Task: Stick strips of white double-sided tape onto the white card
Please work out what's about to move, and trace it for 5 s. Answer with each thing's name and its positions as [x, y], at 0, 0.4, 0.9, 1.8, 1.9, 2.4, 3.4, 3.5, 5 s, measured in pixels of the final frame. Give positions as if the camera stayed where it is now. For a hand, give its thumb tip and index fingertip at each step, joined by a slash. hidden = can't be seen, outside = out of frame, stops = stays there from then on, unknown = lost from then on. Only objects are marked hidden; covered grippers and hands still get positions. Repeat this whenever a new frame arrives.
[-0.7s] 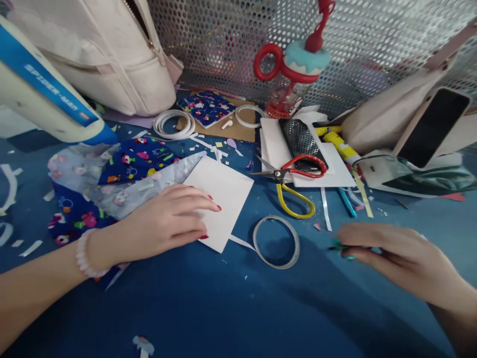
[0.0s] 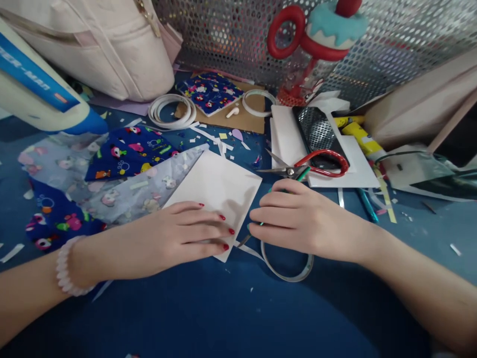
white card: [212, 202] [212, 201] [212, 201] [212, 201] [212, 201] [212, 201] [212, 201] [212, 201] [224, 204]
roll of white double-sided tape: [287, 252] [287, 252] [287, 252] [287, 252] [287, 252] [287, 252] [287, 252] [287, 252] [303, 248]
green craft knife: [277, 202] [277, 200] [278, 196] [278, 192] [278, 192] [285, 198] [303, 197] [304, 199] [335, 222]
left hand: [205, 248]/[225, 253] [203, 242]/[226, 252] [202, 247]/[228, 252] [201, 252]/[224, 253] [201, 253]/[224, 254] [202, 253]/[227, 253] [201, 249]/[226, 251] [200, 248]/[226, 250] [190, 231]/[207, 234]
right hand: [259, 229]/[256, 229] [256, 227]/[253, 227] [253, 231]/[246, 227] [255, 229]/[249, 228] [256, 229]/[249, 227] [259, 230]/[251, 226] [291, 197]/[280, 184] [291, 199]/[281, 184] [288, 267]/[271, 252]

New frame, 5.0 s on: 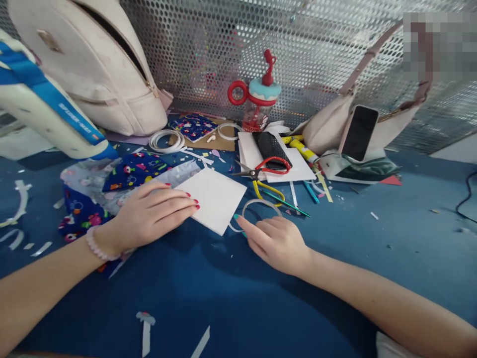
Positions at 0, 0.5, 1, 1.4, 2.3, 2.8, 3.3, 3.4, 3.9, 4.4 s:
white card: [209, 199] [205, 202] [213, 209] [192, 177] [262, 289] [262, 288] [264, 275] stops
roll of white double-sided tape: [262, 218] [273, 219] [314, 212] [370, 206] [281, 236] [289, 248] [313, 235] [317, 234] [314, 242] [314, 242]
left hand: [184, 211]/[196, 212] [178, 216]/[196, 219] [176, 220]/[193, 220] [137, 156]/[144, 136] [238, 251]/[238, 253] [229, 271]/[228, 282] [222, 259]/[227, 269] [221, 260]/[226, 268] [221, 262]/[227, 269] [225, 266]/[235, 269]
right hand: [252, 230]/[242, 225] [263, 224]/[256, 227] [293, 234]/[282, 231] [378, 201]/[350, 198] [268, 250]/[255, 242] [278, 255]/[270, 242] [283, 252]/[292, 219] [286, 247]/[295, 216] [269, 252]/[266, 247] [262, 278]/[254, 270]

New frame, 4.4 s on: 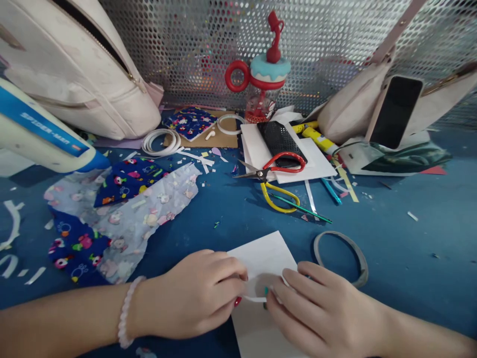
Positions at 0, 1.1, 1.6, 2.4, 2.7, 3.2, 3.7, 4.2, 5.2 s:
left hand: [232, 294]/[243, 297] [231, 289]/[249, 294] [220, 265]/[249, 264] [216, 265]/[248, 258] [220, 263]/[251, 263] [225, 269]/[246, 264] [226, 267]/[239, 265] [216, 264]/[232, 259] [211, 271]/[227, 265]
right hand: [277, 312]/[267, 299] [294, 313]/[268, 293] [292, 303]/[268, 285] [285, 293]/[268, 281] [280, 285]/[265, 274] [274, 276]/[264, 271] [269, 267]/[262, 270] [261, 269]/[255, 273] [258, 265]/[253, 269]

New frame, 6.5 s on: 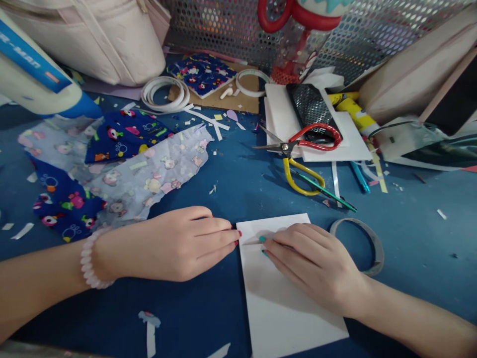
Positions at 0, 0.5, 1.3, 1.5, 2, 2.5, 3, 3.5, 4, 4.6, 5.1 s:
left hand: [220, 248]/[235, 247] [222, 254]/[236, 253] [224, 254]/[240, 252] [223, 255]/[239, 252] [224, 255]/[239, 251] [222, 255]/[241, 251] [221, 255]/[240, 251] [222, 253]/[240, 251] [225, 253]/[250, 249] [235, 252]/[255, 251] [247, 256]/[256, 253]
right hand: [275, 248]/[266, 251] [274, 249]/[266, 251] [278, 250]/[269, 253] [278, 250]/[270, 252] [278, 250]/[270, 252] [282, 251]/[270, 252] [283, 253]/[269, 252] [282, 252]/[271, 254] [283, 248]/[272, 251] [300, 245]/[284, 249] [308, 245]/[288, 250]

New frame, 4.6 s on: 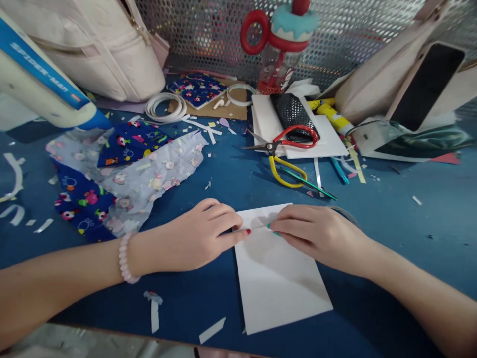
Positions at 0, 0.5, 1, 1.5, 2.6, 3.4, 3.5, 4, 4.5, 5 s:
left hand: [228, 237]/[246, 236] [238, 239]/[247, 238] [241, 238]/[260, 233] [241, 239]/[252, 230] [242, 244]/[249, 237] [241, 242]/[248, 238] [241, 242]/[248, 237] [240, 242]/[247, 238] [239, 242]/[251, 236] [242, 241]/[260, 233]
right hand: [283, 227]/[271, 233] [291, 227]/[276, 234] [279, 223]/[280, 230] [274, 222]/[273, 225] [289, 222]/[295, 225] [298, 219]/[293, 212] [299, 218]/[295, 212] [305, 213]/[304, 209] [301, 225]/[308, 226] [298, 226]/[302, 221]

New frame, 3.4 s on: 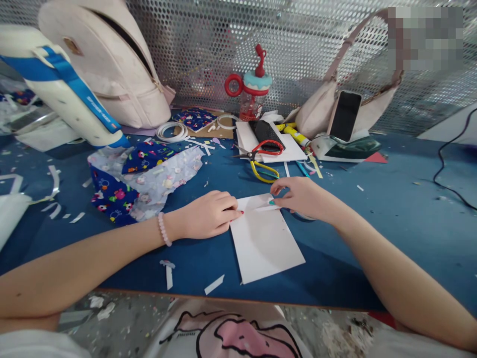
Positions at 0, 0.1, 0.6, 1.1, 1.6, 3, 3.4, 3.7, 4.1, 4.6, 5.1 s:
left hand: [233, 219]/[239, 219] [233, 218]/[239, 218] [233, 219]/[238, 219] [232, 219]/[241, 216] [235, 220]/[248, 215] [248, 216]/[256, 209] [248, 216]/[261, 204] [249, 217]/[258, 209] [249, 218]/[259, 211] [247, 216]/[260, 212] [254, 211]/[270, 206]
right hand: [274, 202]/[271, 198] [274, 201]/[272, 198] [278, 197]/[279, 197] [276, 205]/[282, 207] [274, 206]/[278, 204] [279, 203]/[284, 207] [277, 202]/[281, 206] [276, 203]/[280, 206] [274, 204]/[280, 207] [273, 204]/[281, 204] [279, 202]/[279, 202]

